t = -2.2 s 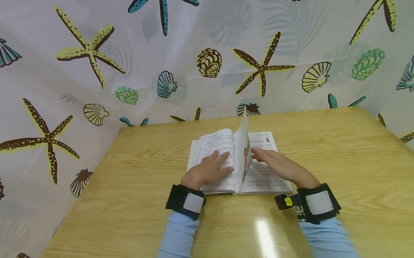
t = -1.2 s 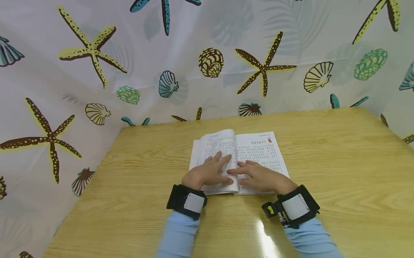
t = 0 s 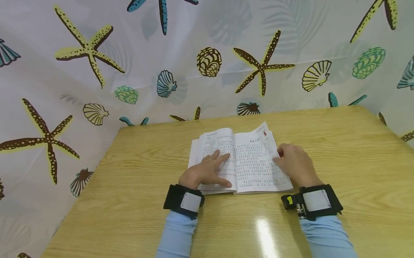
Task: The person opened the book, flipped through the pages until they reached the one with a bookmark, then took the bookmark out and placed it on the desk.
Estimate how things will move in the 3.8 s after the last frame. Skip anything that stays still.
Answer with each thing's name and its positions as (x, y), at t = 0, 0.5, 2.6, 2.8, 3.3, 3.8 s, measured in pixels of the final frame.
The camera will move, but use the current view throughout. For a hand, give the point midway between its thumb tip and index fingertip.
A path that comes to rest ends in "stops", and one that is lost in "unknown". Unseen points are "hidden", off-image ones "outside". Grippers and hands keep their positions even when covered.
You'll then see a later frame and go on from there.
right hand: (274, 156) (276, 153) (229, 174) (240, 170) (265, 164) (273, 162)

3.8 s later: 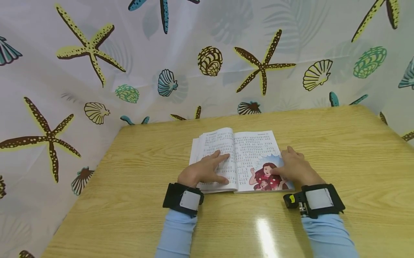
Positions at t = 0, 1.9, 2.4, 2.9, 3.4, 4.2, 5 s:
right hand: (274, 161) (235, 158) (230, 173) (229, 172) (258, 165) (273, 162) (275, 155)

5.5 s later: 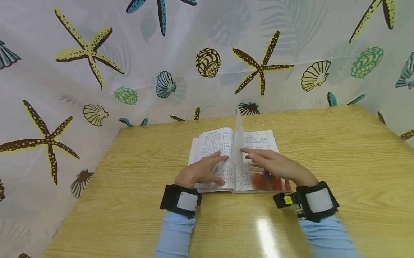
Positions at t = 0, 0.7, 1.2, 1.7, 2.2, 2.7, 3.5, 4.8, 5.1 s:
left hand: (227, 168) (212, 133) (227, 167) unknown
right hand: (244, 154) (227, 176) (236, 171) (272, 161) (273, 166) (275, 157) (228, 176) (250, 169) (269, 166)

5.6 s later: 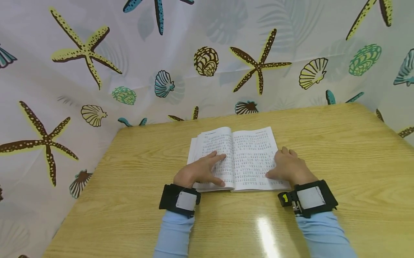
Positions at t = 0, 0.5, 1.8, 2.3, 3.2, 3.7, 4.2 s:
right hand: (270, 163) (275, 147) (227, 172) (231, 171) (273, 161) (274, 153) (265, 144)

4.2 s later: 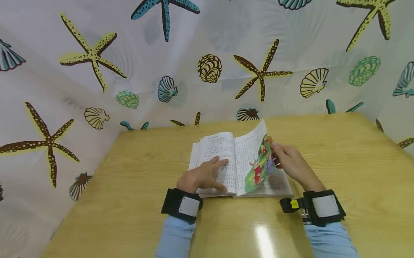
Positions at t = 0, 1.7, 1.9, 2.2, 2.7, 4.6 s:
right hand: (267, 149) (254, 170) (272, 166) (275, 166) (276, 164) (232, 180)

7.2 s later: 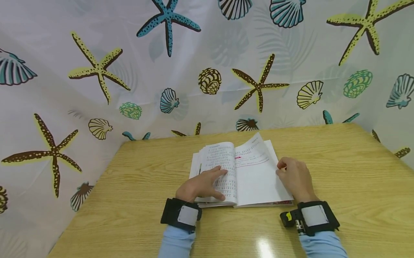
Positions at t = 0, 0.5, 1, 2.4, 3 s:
left hand: (226, 182) (227, 183) (221, 166) (228, 182) unknown
right hand: (276, 168) (243, 164) (229, 188) (268, 180) (269, 180)

